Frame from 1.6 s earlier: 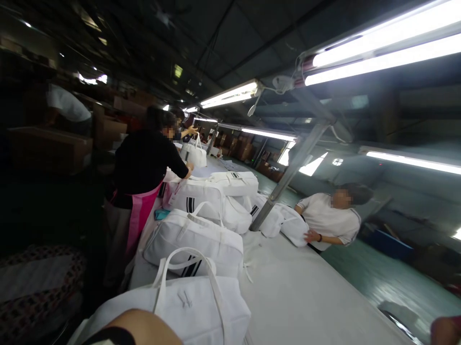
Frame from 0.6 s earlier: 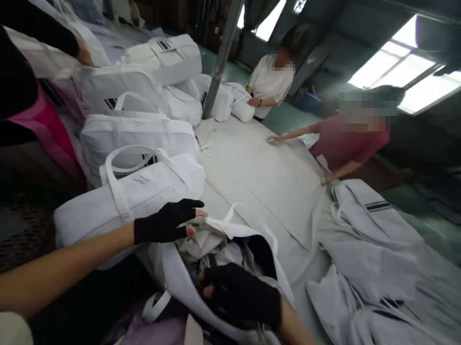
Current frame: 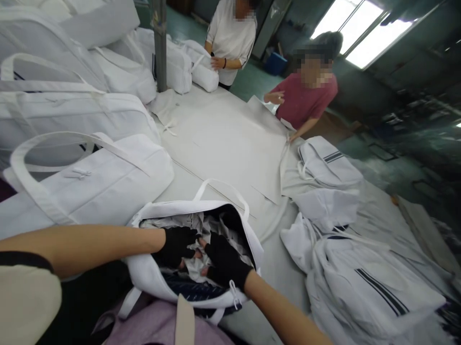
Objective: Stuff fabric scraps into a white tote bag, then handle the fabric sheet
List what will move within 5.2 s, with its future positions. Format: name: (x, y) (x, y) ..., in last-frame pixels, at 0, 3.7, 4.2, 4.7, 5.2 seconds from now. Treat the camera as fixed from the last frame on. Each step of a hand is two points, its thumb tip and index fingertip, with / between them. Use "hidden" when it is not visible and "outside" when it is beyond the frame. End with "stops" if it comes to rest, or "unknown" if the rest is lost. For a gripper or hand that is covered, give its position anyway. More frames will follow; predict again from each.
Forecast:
white tote bag with dark lining: (196, 257) (185, 255) (197, 272) (195, 271) (192, 271)
crumpled grey fabric scraps: (198, 247) (192, 251) (196, 247) (194, 255) (192, 264)
dark lettered strap: hidden hidden hidden (310, 320) (208, 274)
left hand: (181, 263)/(202, 254) (178, 221)/(185, 210) (232, 277)/(247, 280) unknown
right hand: (206, 272)/(204, 238) (217, 322)/(223, 307) unknown

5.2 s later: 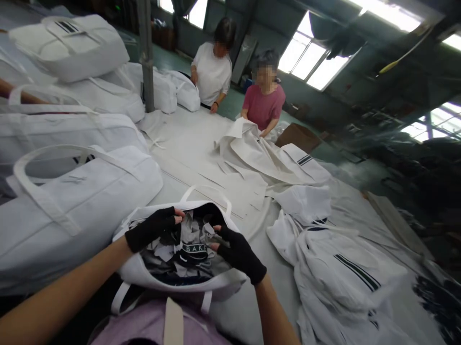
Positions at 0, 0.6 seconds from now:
left hand: (183, 218)/(184, 215) (167, 244)/(176, 241)
right hand: (214, 245)/(215, 225) (200, 261)/(198, 241)

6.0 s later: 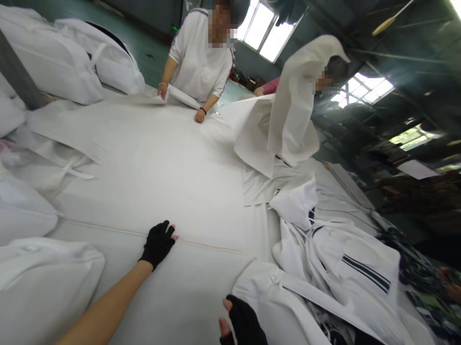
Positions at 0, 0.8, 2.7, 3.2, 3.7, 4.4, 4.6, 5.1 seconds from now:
off-white fabric sheet: (205, 196) (205, 196) (223, 195) (217, 187) (217, 194) (219, 196) (217, 194) (217, 191)
left hand: (174, 236)/(172, 226) (173, 228)/(174, 222) (179, 220)/(177, 216) (192, 205)/(191, 211) (198, 210)/(193, 199) (191, 226)/(194, 220) stops
right hand: (226, 319)/(228, 302) (185, 212)/(188, 204) (200, 216)/(199, 215) (221, 215)/(214, 217) (190, 225)/(188, 229) (235, 234)/(232, 238) (233, 230)/(233, 233) unknown

